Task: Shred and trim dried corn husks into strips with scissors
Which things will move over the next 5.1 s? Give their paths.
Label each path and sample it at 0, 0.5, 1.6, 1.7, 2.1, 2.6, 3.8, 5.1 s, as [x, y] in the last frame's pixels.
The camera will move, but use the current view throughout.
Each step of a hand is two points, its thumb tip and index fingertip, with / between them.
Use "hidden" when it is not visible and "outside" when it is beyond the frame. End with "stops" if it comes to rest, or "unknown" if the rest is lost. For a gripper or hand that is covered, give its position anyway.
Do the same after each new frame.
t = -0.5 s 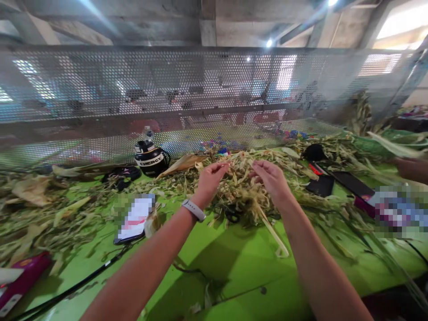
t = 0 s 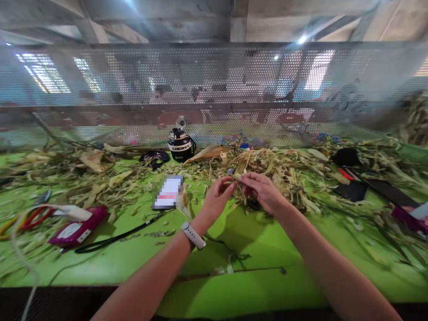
small dried corn husk strip: [237, 182] [232, 194] [235, 203] [235, 203] [235, 202] [234, 206] [229, 198] [228, 196]
left hand: [238, 186]/[236, 180] [230, 193]/[229, 187] [235, 201]/[235, 197] [235, 200]/[235, 196] [233, 198]/[233, 196] [234, 200]/[234, 201] [231, 196]/[231, 194] [228, 196]/[231, 194]
right hand: [240, 179]/[241, 183] [237, 184]/[239, 188] [237, 198]/[238, 202] [236, 197]/[237, 200] [236, 195]/[238, 198] [235, 202]/[239, 205] [231, 193]/[227, 194] [229, 196]/[226, 197]

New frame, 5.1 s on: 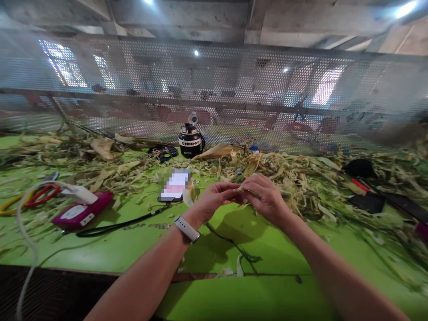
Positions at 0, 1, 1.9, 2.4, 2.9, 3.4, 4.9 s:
small dried corn husk strip: [241, 192] [240, 188] [237, 184] [240, 188] [244, 193] [247, 188] [225, 182]
left hand: [242, 192]/[243, 190] [240, 186]/[245, 186] [242, 183]/[240, 191] [242, 189]/[240, 195] [241, 194]/[240, 202] [245, 195]/[246, 201] [224, 175]/[226, 180]
right hand: [242, 192]/[239, 193] [247, 194]/[239, 192] [249, 189]/[238, 177] [248, 192]/[238, 181] [252, 196]/[239, 189] [250, 190]/[244, 189] [265, 170]/[268, 179]

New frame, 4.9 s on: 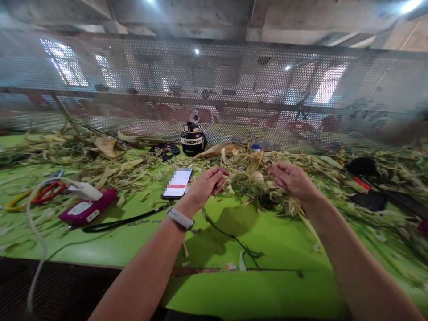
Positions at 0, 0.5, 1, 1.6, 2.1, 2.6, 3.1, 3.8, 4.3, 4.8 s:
small dried corn husk strip: [227, 179] [214, 172] [232, 184] [231, 183] [227, 178] [223, 178] [233, 182] [224, 177] [239, 187] [240, 188]
left hand: [227, 173]/[229, 177] [212, 163]/[214, 167] [232, 175]/[233, 179] [232, 175]/[234, 179] [225, 172]/[226, 176] [222, 173]/[223, 177] [235, 177]/[234, 182] [222, 166]/[223, 171] [240, 187]/[236, 192] [234, 184]/[236, 187]
right hand: [268, 167]/[270, 176] [333, 157]/[338, 166] [231, 192]/[227, 188] [240, 187]/[242, 191] [301, 165]/[304, 172] [329, 156]/[329, 167] [229, 193]/[229, 190] [245, 189]/[249, 196] [246, 189]/[249, 195] [249, 183]/[253, 190]

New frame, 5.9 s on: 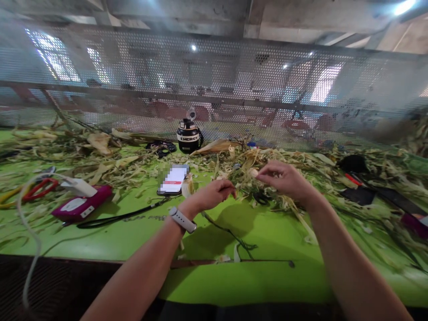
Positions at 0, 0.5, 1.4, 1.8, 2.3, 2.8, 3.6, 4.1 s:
small dried corn husk strip: [237, 191] [225, 179] [245, 178] [231, 179] [232, 180] [231, 178] [234, 183] [236, 185]
left hand: [236, 191]/[236, 198] [226, 171]/[227, 175] [238, 184]/[244, 187] [228, 179]/[227, 187] [229, 180]/[230, 187] [231, 175]/[235, 178] [235, 180]/[235, 188] [232, 177]/[235, 182]
right hand: [258, 177]/[258, 180] [236, 188]/[237, 194] [247, 180]/[244, 186] [238, 182]/[234, 190] [232, 182]/[236, 192] [232, 187]/[233, 184] [235, 180]/[238, 196] [244, 178]/[245, 185]

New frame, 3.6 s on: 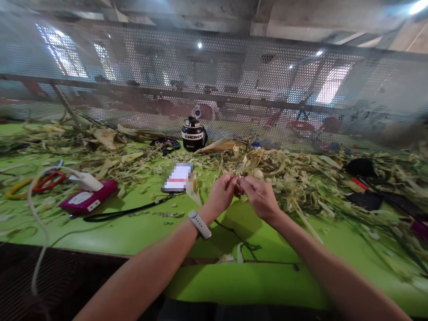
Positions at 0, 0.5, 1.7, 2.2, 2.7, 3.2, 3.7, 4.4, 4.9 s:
small dried corn husk strip: [238, 183] [240, 185] [251, 193] [248, 190] [249, 190] [253, 193] [248, 192] [244, 197] [247, 202]
left hand: [239, 180]/[239, 189] [237, 177]/[239, 182] [254, 193]/[249, 203] [251, 196]/[248, 195] [249, 196]/[249, 196] [251, 204]/[250, 206] [250, 193]/[244, 195] [241, 191]/[238, 194] [248, 201]/[246, 201]
right hand: [240, 180]/[243, 196] [249, 178]/[249, 186] [251, 176]/[259, 187] [248, 175]/[256, 186] [250, 170]/[257, 183] [248, 171]/[256, 185] [248, 176]/[256, 187] [241, 191]/[253, 196] [245, 188]/[250, 192]

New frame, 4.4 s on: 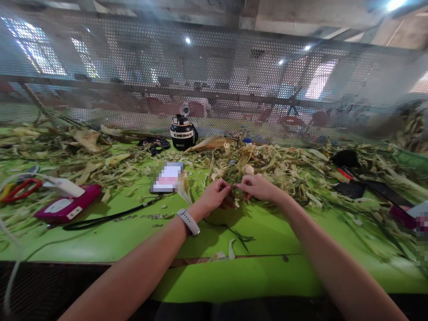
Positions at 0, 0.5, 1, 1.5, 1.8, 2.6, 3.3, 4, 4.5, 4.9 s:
small dried corn husk strip: [235, 193] [238, 198] [236, 200] [235, 204] [232, 203] [232, 197] stops
left hand: [233, 187]/[230, 190] [239, 197]/[238, 197] [245, 197]/[239, 202] [236, 206]/[237, 204] [228, 202]/[232, 201] [228, 194]/[228, 196] [229, 194]/[229, 193] stops
right hand: [232, 188]/[245, 192] [236, 184]/[242, 188] [235, 188]/[236, 188] [239, 196]/[231, 191] [240, 197]/[231, 194] [237, 192]/[230, 189] [242, 191]/[234, 192] [238, 199]/[235, 196] [239, 197]/[239, 195] [239, 197]/[233, 196]

